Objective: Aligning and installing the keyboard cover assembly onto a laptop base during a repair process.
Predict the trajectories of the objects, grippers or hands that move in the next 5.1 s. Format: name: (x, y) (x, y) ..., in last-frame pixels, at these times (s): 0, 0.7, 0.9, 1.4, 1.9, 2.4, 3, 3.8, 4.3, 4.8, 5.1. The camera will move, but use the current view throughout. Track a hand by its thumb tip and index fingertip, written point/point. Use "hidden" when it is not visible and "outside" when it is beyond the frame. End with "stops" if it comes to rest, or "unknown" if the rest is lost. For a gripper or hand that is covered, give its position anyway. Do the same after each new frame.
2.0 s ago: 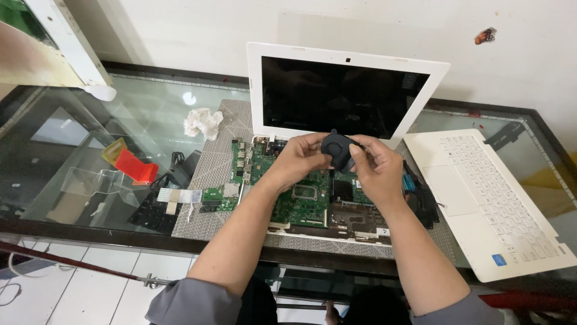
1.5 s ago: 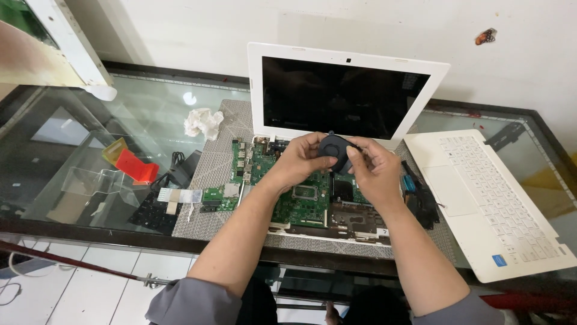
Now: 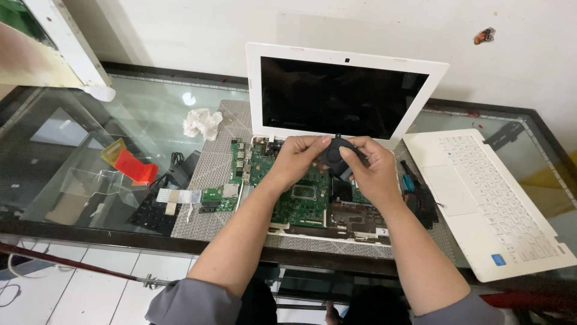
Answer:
black laptop cooling fan: (339, 155) (329, 139) (311, 125) (321, 135) (328, 153) (329, 159) (332, 164) stops
small black-handled screwdriver: hidden hidden (409, 170) (405, 167) (408, 156) (370, 145) (354, 149) (350, 156) (351, 156) (362, 152) (349, 155)
left hand: (332, 139)/(337, 143) (320, 133)/(322, 130) (301, 120)/(306, 121) (311, 128)/(314, 129) (325, 142)/(325, 144) (330, 165)/(330, 152) (333, 175)/(333, 162) stops
right hand: (341, 150)/(340, 145) (369, 136)/(357, 145) (445, 127)/(438, 127) (410, 173)/(410, 166) (409, 151)/(411, 148) (371, 146)/(369, 136) (347, 151)/(351, 149) (346, 161)/(342, 157) (348, 159)/(342, 158) (355, 153)/(350, 153) (346, 158)/(341, 155)

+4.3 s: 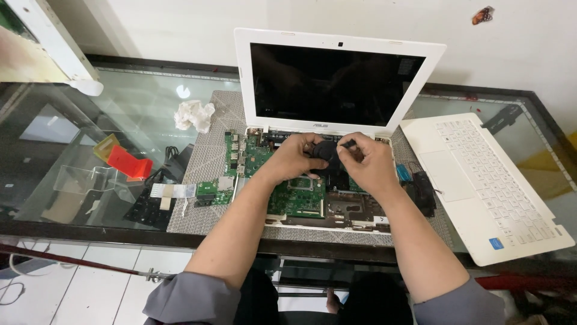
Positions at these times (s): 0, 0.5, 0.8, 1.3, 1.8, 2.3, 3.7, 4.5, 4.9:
small black-handled screwdriver: (347, 144) (358, 140) (345, 143) (343, 146) (348, 141) (352, 145) (346, 151) (360, 139) (358, 140)
left hand: (329, 166)/(329, 152) (329, 165)/(330, 152) (329, 166)/(330, 152) (329, 166)/(331, 150) (329, 162)/(331, 145) (329, 158)/(334, 138) (328, 161)/(335, 137) (331, 149)/(333, 139) (329, 143)/(329, 141)
right hand: (344, 148)/(338, 147) (352, 141)/(346, 141) (342, 147)/(337, 144) (339, 144)/(332, 140) (342, 140)/(337, 138) (346, 145)/(340, 143) (336, 146)/(328, 145) (355, 134)/(348, 133) (353, 135)/(347, 132)

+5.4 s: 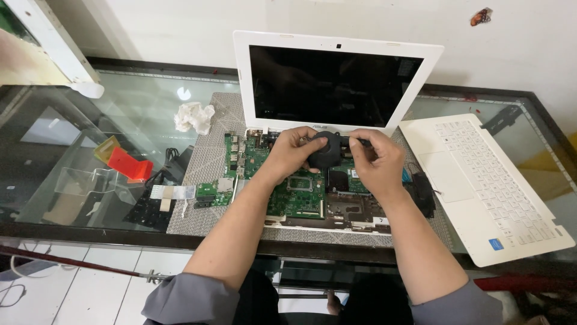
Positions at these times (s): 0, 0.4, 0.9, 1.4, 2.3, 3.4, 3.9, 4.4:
small black-handled screwdriver: (357, 141) (357, 142) (354, 144) (352, 143) (345, 149) (362, 140) (367, 141) (369, 141)
left hand: (327, 141)/(326, 142) (328, 147)/(326, 144) (328, 153)/(327, 144) (329, 156)/(329, 140) (328, 158)/(328, 140) (327, 156)/(329, 140) (325, 141)/(323, 140) (320, 130)/(322, 138)
right hand: (352, 137)/(345, 133) (352, 137)/(345, 133) (344, 141)/(340, 140) (344, 140)/(343, 137) (336, 147)/(333, 144) (355, 133)/(351, 142) stops

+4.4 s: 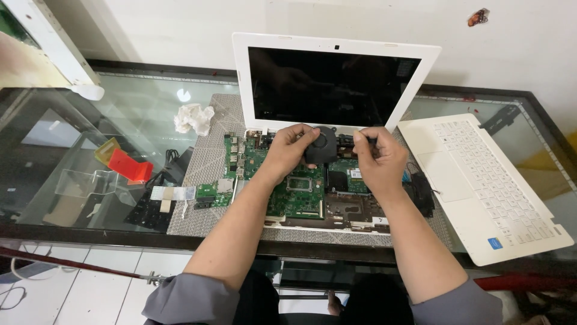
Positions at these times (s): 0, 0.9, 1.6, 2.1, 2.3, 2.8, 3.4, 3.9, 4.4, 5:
black laptop cooling fan: (321, 145) (323, 143) (326, 141) (330, 138) (330, 139) (339, 139) (346, 140) stops
small black-handled screwdriver: (369, 141) (377, 116) hidden hidden hidden hidden hidden hidden hidden hidden
left hand: (320, 131)/(322, 138) (326, 146)/(323, 137) (329, 146)/(324, 134) (317, 126)/(316, 126) (314, 125)/(315, 124) (318, 129)/(319, 131) (324, 140)/(322, 135) (325, 146)/(326, 144) (326, 147)/(323, 138) (325, 144)/(322, 139)
right hand: (358, 131)/(354, 140) (368, 108)/(364, 108) (340, 119)/(338, 129) (348, 117)/(346, 130) (347, 119)/(345, 130) (345, 124)/(342, 132) (357, 117)/(353, 126) (350, 125)/(349, 131) stops

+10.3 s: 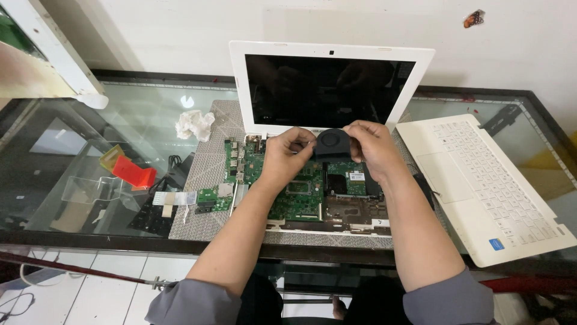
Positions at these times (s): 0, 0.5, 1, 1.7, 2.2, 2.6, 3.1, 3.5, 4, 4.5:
black laptop cooling fan: (332, 144) (330, 144) (333, 144) (329, 145) (329, 145) (332, 145) (331, 144) (332, 154) (329, 164) (327, 166)
left hand: (313, 146)/(316, 139) (311, 145)/(314, 143) (317, 146)/(317, 141) (314, 144)/(317, 143) (314, 144)/(318, 140) (317, 144)/(318, 140) (314, 143)/(317, 142) (311, 154)/(322, 134) (309, 155)/(314, 151) (309, 156)/(314, 150)
right hand: (345, 130)/(343, 137) (345, 130)/(343, 138) (346, 129)/(344, 138) (344, 131)/(342, 138) (345, 131)/(342, 139) (346, 130)/(343, 138) (347, 130)/(344, 138) (344, 134)/(340, 146) (338, 145)/(340, 155) (336, 152)/(336, 155)

